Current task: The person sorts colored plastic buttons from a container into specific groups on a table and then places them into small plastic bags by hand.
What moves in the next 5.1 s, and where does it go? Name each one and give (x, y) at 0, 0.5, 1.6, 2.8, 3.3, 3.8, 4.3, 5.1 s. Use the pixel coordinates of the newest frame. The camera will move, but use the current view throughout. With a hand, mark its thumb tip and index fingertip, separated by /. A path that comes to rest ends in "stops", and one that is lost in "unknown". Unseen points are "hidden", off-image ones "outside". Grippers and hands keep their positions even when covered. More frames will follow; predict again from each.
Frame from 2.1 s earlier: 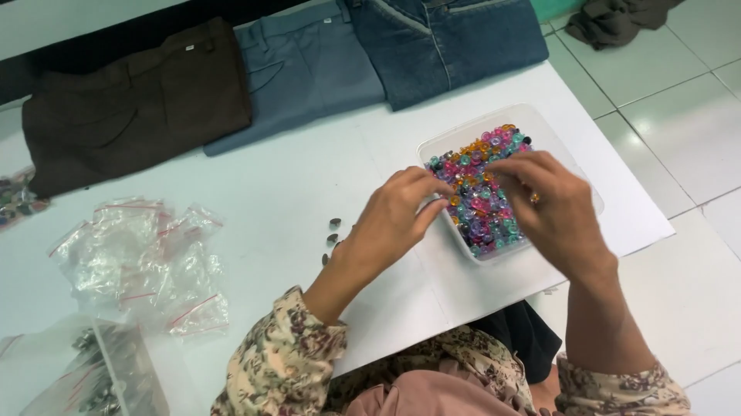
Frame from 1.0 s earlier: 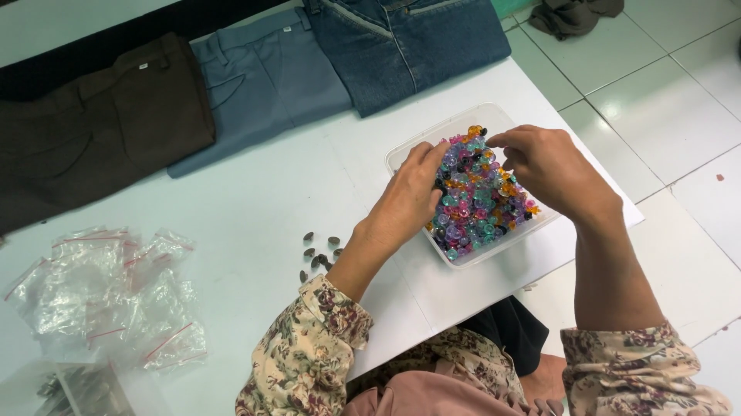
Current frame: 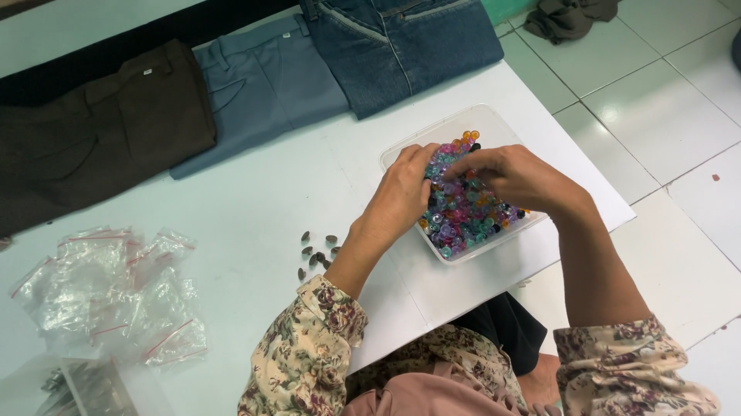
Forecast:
left hand: (423, 180)/(434, 144) (426, 177)/(438, 144) (444, 158)/(444, 144) (453, 218)/(445, 205) (444, 237)/(448, 223) (452, 195)/(446, 190) (446, 195)/(441, 194) (430, 198)/(428, 196)
right hand: (483, 174)/(446, 171) (492, 170)/(463, 156) (538, 169)/(485, 163) (458, 171)/(449, 169) (454, 170)/(449, 172) (453, 166)/(442, 168) (511, 205)/(507, 218) (503, 205)/(505, 203)

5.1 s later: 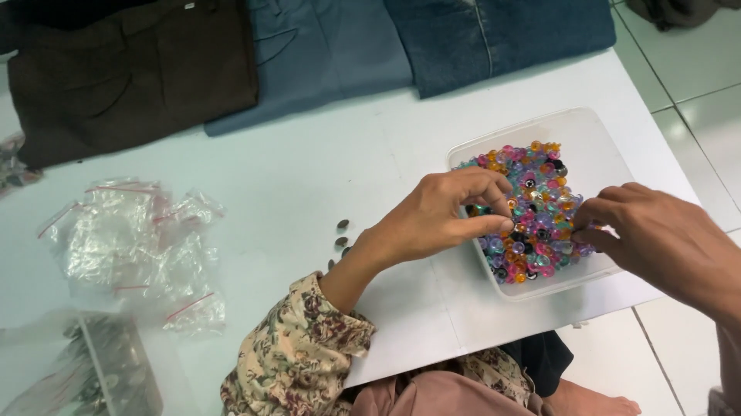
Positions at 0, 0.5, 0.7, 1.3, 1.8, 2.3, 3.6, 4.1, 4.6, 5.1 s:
small clear zip bag with red seal: hidden hidden hidden hidden (203, 220) (258, 248) (308, 249) (289, 233) (305, 235) (307, 233)
left hand: (505, 227)/(503, 224) (345, 233)/(339, 226) (348, 229)/(343, 223) (208, 242)/(209, 232) (176, 263)/(173, 250) (260, 243)/(239, 216) (344, 277)/(332, 220) (316, 257)/(302, 201) (329, 259)/(317, 205) (333, 257)/(319, 204)
right hand: (578, 236)/(579, 233) (382, 265)/(375, 260) (369, 229)/(367, 223) (267, 222)/(268, 215) (225, 213)/(225, 205) (281, 231)/(277, 226) (333, 259)/(331, 263) (355, 218)/(346, 204) (359, 215)/(350, 208) (348, 212)/(343, 204)

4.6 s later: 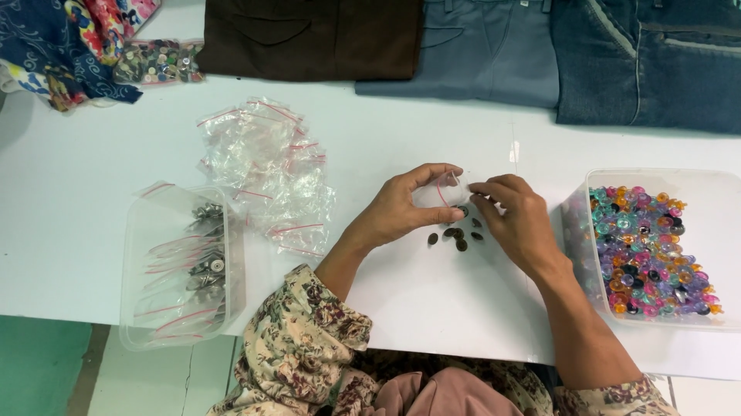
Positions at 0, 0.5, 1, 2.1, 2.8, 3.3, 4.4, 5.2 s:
right hand: (477, 198)/(473, 189) (482, 188)/(481, 180) (476, 196)/(481, 193) (478, 185)/(482, 178) (491, 228)/(482, 220) (480, 191)/(478, 177) (483, 203)/(484, 190) (462, 203)/(465, 183)

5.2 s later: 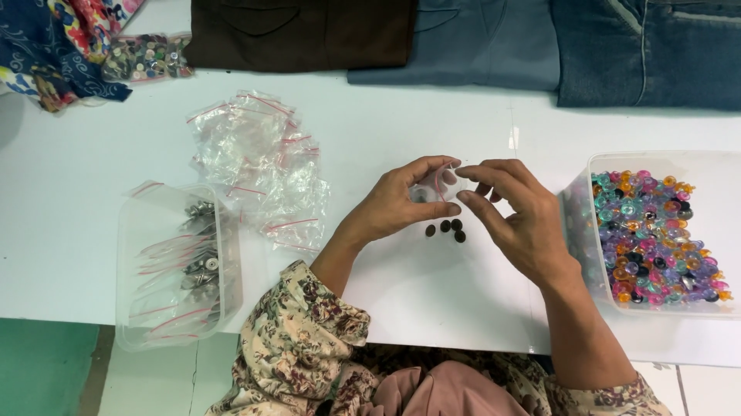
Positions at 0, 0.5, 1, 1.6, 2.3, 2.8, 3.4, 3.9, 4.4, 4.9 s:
small clear zip bag with red seal: (433, 187) (421, 170) (426, 175) (439, 189) (420, 168) (435, 183) (447, 197) (435, 193) (468, 168) (474, 173)
dark metal button: (445, 225) (442, 223) (439, 220) (471, 179) hidden hidden hidden hidden hidden hidden
dark metal button: (456, 224) (456, 224) (456, 224) (456, 224) (459, 225) (482, 200) hidden hidden hidden hidden
dark metal button: (460, 236) (460, 236) (460, 236) (460, 236) (448, 239) (477, 209) hidden hidden hidden hidden
left hand: (458, 215)/(457, 164) (443, 195)/(437, 146) (447, 202)/(442, 154) (458, 217)/(456, 167) (442, 194)/(437, 142) (454, 211)/(451, 160) (466, 223)/(471, 177) (425, 161)/(466, 159) (460, 207)/(456, 193) (465, 200)/(461, 179)
right hand: (458, 194)/(460, 173) (436, 239)/(428, 227) (444, 226)/(439, 211) (477, 181)/(472, 170) (452, 241)/(451, 221) (476, 214)/(474, 191) (478, 184)/(478, 161) (441, 209)/(453, 188) (460, 190)/(465, 185) (469, 185)/(470, 182)

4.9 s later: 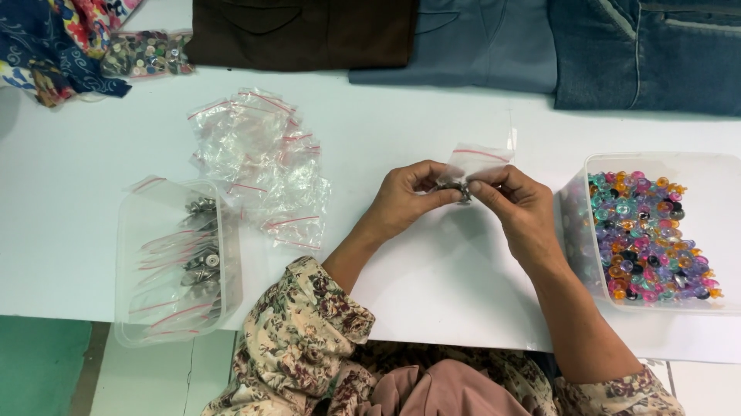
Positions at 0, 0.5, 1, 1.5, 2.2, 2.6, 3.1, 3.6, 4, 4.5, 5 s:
small clear zip bag with red seal: (475, 172) (485, 173) (483, 173) (471, 168) (477, 174) (477, 183) (462, 188) (442, 202) (369, 239) (183, 222) (157, 217)
left hand: (465, 199)/(462, 179) (471, 205)/(469, 191) (479, 207)/(476, 195) (456, 179)/(456, 177) (463, 189)/(462, 187) (466, 193)/(463, 185) (460, 189)/(459, 178) (456, 189)/(453, 180) (368, 233)/(371, 218) (205, 286)/(191, 259) (193, 284)/(177, 248)
right hand: (470, 184)/(471, 182) (469, 183)/(470, 183) (468, 184)/(470, 181) (472, 184)/(474, 180) (487, 177)/(488, 168) (481, 180)/(481, 182) (476, 179)/(472, 186) (463, 191)/(464, 185) (403, 223)/(402, 218) (176, 202)/(167, 193) (281, 210)/(270, 198)

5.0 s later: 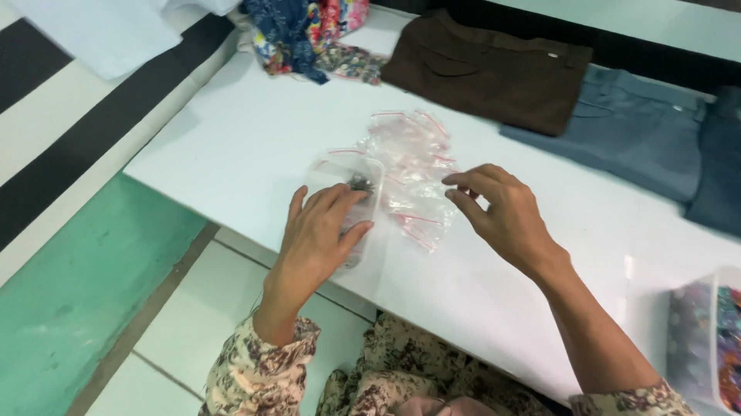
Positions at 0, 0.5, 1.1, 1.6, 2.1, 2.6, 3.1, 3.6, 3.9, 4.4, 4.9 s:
left hand: (367, 224)/(362, 195) (605, 310)/(624, 285) (718, 378)/(713, 365) (678, 384)/(702, 351) outside (670, 368)/(718, 327) (723, 379)/outside outside outside outside outside
right hand: (453, 196)/(447, 184) (718, 410)/(692, 388) outside outside outside outside outside outside outside outside outside

